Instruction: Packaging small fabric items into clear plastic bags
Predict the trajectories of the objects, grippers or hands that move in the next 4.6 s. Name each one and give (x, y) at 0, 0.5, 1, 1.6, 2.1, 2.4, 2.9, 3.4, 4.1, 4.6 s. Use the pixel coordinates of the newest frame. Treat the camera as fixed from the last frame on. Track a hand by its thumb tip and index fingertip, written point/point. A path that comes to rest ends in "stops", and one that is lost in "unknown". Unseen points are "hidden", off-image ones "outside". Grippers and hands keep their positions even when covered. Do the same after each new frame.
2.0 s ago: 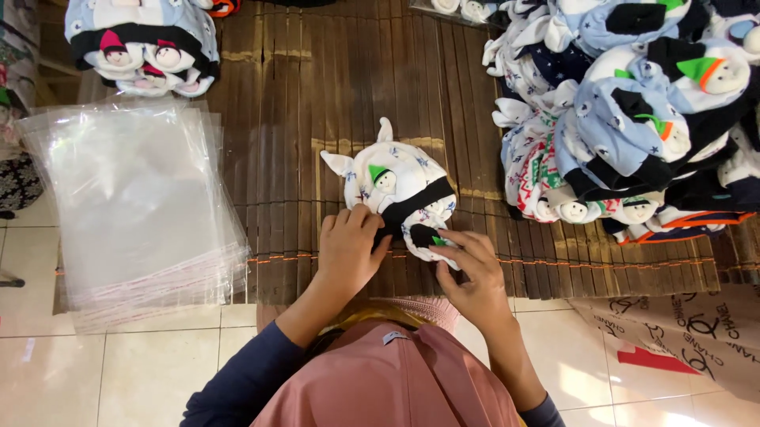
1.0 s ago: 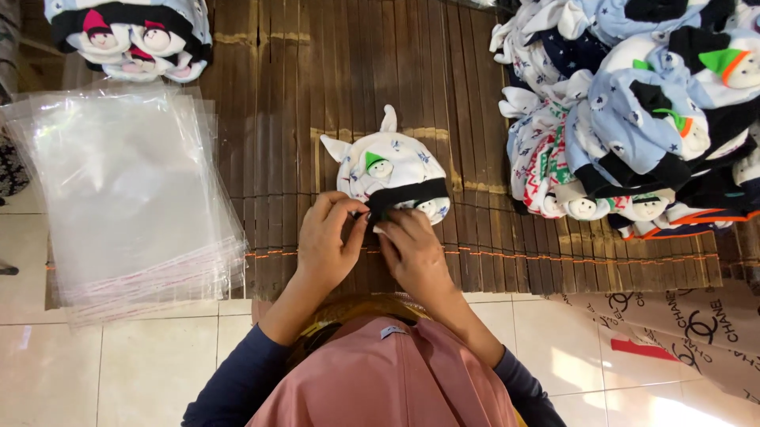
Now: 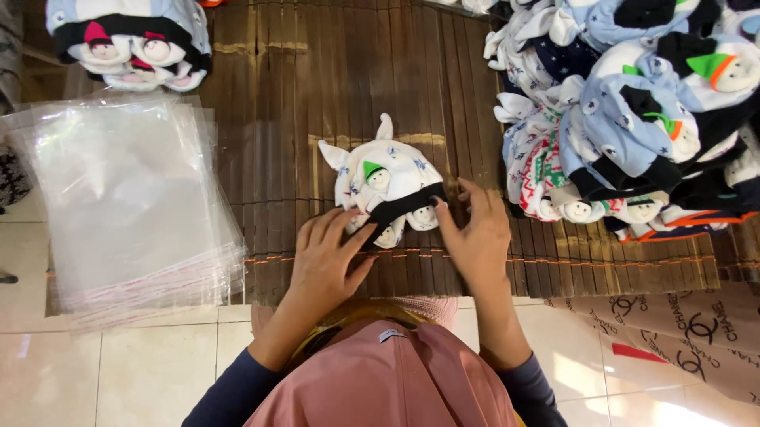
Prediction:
white baby hat with green snowman: (387, 180) (408, 188) (412, 190) (405, 190) (435, 193) (436, 191) (428, 190) (444, 195) (480, 201) (461, 236)
white bootie with green snowman: (387, 235) (387, 235) (387, 235) (387, 235) (387, 235) (443, 242) hidden hidden hidden hidden
clear plastic bag: (133, 204) (133, 204) (129, 206) (230, 172) (306, 163) (305, 168) (305, 168) (308, 166) (321, 156) (322, 145)
left hand: (374, 253)/(377, 222) (205, 252)/(179, 216) (184, 263)/(161, 242) (222, 242)/(215, 223) (367, 227)/(388, 190) (395, 236)/(424, 217) (424, 233)/(436, 212) (326, 249)/(330, 196) (319, 227)/(319, 215) (339, 218)/(324, 168)
right hand: (439, 203)/(459, 187) (456, 200)/(468, 197) (459, 202)/(469, 201) (453, 203)/(464, 200) (480, 204)/(496, 179) (467, 199)/(488, 178) (454, 231)/(447, 207) (455, 234)/(468, 223) (493, 237)/(508, 233) (487, 284)/(500, 262)

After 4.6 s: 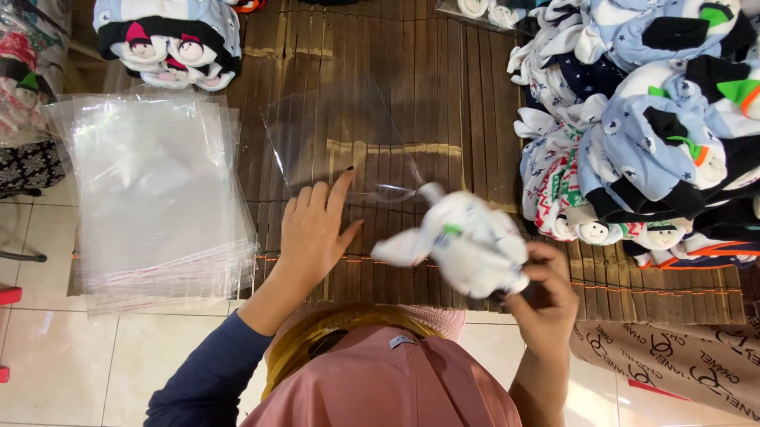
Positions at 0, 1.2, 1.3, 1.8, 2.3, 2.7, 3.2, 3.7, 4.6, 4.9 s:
white baby hat with green snowman: (475, 246) (413, 226) (414, 226) (401, 223) (393, 225) (416, 216) (408, 217) (386, 198) (390, 193) (387, 190)
clear plastic bag: (344, 148) (321, 161) (320, 160) (325, 158) (331, 160) (336, 150) (353, 138) (370, 156) stops
left hand: (356, 220)/(345, 170) (348, 239)/(355, 181) (347, 232)/(360, 183) (350, 236)/(370, 191) (367, 228)/(382, 207) (363, 217)/(378, 208) (360, 210)/(375, 202) (379, 233)/(394, 227) (356, 241)/(366, 235) (378, 251)/(370, 225)
right hand: (499, 295)/(513, 274) (432, 254)/(442, 252) (432, 250)/(442, 249) (424, 266)/(425, 250) (417, 245)/(425, 236) (455, 235)/(443, 230) (432, 251)/(442, 243) (402, 247)/(407, 228) (408, 272)/(407, 256) (438, 243)/(435, 196)

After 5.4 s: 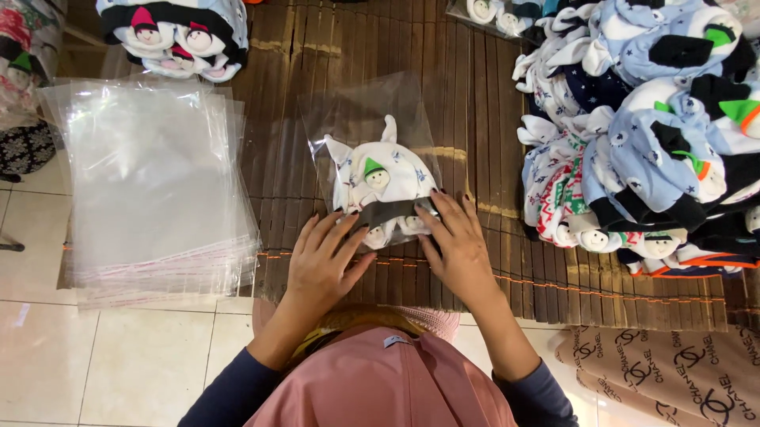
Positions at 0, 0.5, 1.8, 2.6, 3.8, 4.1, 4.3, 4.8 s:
white baby hat with green snowman: (382, 181) (381, 171) (396, 163) (397, 163) (397, 172) (395, 175) (394, 175) (405, 159)
white bootie with green snowman: (378, 235) (375, 221) (379, 209) (378, 207) (376, 213) (374, 217) (374, 213) (382, 192)
clear plastic bag: (374, 160) (380, 165) (399, 170) (399, 172) (398, 180) (396, 183) (396, 185) (407, 178)
left hand: (374, 247)/(368, 226) (370, 231)/(364, 202) (360, 214)/(362, 203) (364, 269)/(364, 225) (326, 212)/(332, 200) (331, 221)/(335, 208) (326, 219)/(332, 207) (329, 202)/(334, 188)
right hand: (422, 235)/(416, 207) (428, 226)/(415, 198) (424, 224)/(421, 216) (417, 272)/(426, 236) (458, 223)/(449, 211) (450, 225)/(441, 214) (457, 226)/(447, 214) (468, 211)/(463, 202)

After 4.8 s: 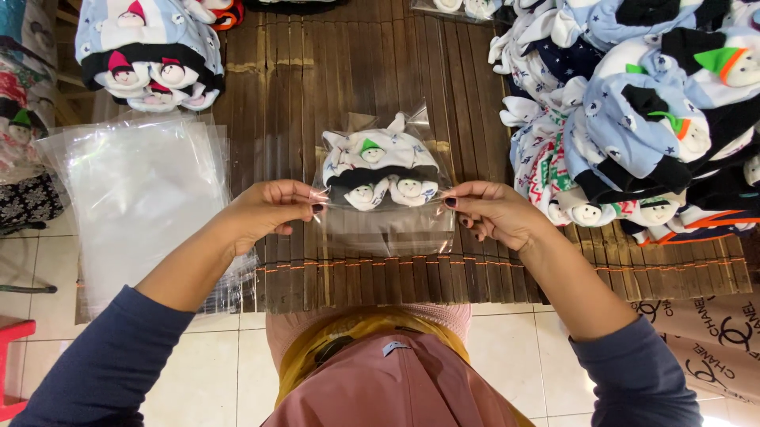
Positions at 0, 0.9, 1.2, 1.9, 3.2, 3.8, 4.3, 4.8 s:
white baby hat with green snowman: (380, 160) (377, 154) (381, 160) (388, 180) (400, 130) (400, 105) outside outside
white bootie with green snowman: (365, 196) (360, 183) (368, 195) (380, 222) (393, 172) (397, 153) hidden hidden
clear plastic bag: (385, 178) (382, 159) (384, 163) (388, 181) (400, 133) (399, 107) outside outside
left hand: (313, 212)/(319, 198) (316, 170)/(316, 187) (329, 191)/(315, 183) (337, 212)/(335, 194) (358, 166)/(353, 152) (364, 150)/(362, 132) (319, 233)/(292, 179) (295, 287)/(279, 256)
right hand: (455, 203)/(450, 194) (455, 183)/(452, 189) (439, 189)/(450, 200) (441, 208)/(445, 191) (444, 146)/(454, 153) (437, 129)/(446, 113) outside outside

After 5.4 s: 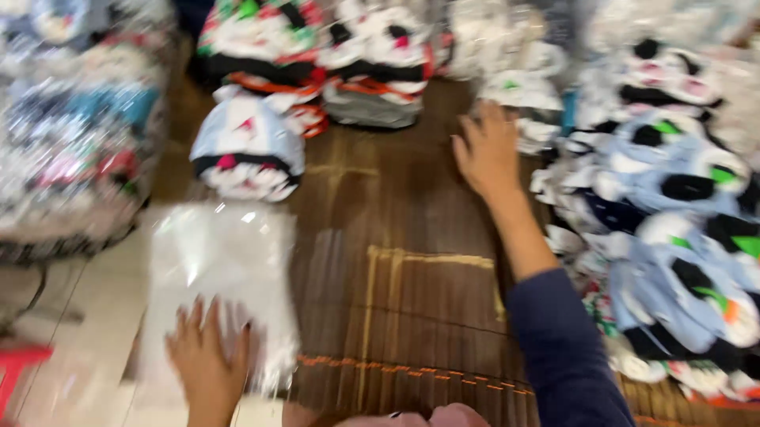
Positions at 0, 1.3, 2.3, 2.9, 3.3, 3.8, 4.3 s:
clear plastic bag: (220, 297) (351, 314) (432, 312) (426, 319) stops
white baby hat with red snowman: (378, 45) (378, 45) (378, 45) (378, 45) (369, 61) (435, 13) (484, 171)
white bootie with black cuff, red snowman: (347, 36) (347, 36) (347, 36) (347, 36) (338, 49) hidden hidden
left hand: (247, 333)/(217, 302) (397, 365)/(382, 314) (412, 299)/(412, 263) (373, 382)/(374, 341) (388, 382)/(386, 346) (389, 378)/(390, 345) (374, 380)/(375, 342)
right hand: (456, 140)/(465, 117) (421, 342)/(428, 298) (450, 333)/(466, 297) (394, 178)/(398, 140) (347, 90)/(338, 48) (458, 24)/(451, 20) (506, 212)/(512, 182)

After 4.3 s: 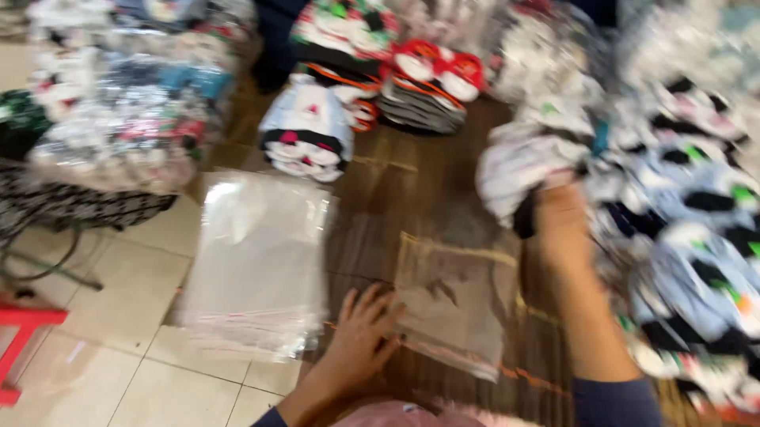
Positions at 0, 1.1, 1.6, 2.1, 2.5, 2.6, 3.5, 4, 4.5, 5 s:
white baby hat with red snowman: (522, 172) (457, 263) (462, 255) (470, 258) (480, 253) (479, 252) (472, 255) (484, 257) (475, 258) (465, 253)
white bootie with black cuff, red snowman: hidden (413, 238) (396, 263) (396, 263) (396, 263) (396, 263) (396, 263) (396, 263) (388, 250) (518, 298)
white bootie with black cuff, red snowman: hidden (482, 252) (478, 252) (534, 237) (491, 299) (495, 290) (507, 280) (517, 277) stops
left hand: (398, 338)/(404, 305) (398, 249)/(402, 236) (449, 292)/(446, 277) (453, 275)/(452, 269) (464, 266)/(465, 262) (464, 267)/(466, 262) (465, 290)/(468, 280) (467, 331)/(459, 310) (466, 315)/(456, 296) (450, 285)/(449, 280)
right hand: (539, 211)/(548, 183) (477, 263)/(502, 258) (460, 275)/(484, 258) (526, 259)/(529, 250) (496, 324)/(493, 305) (494, 316)/(495, 298) (488, 288)/(506, 271) (400, 294)/(413, 257) (385, 270)/(393, 260) (511, 323)/(510, 315)

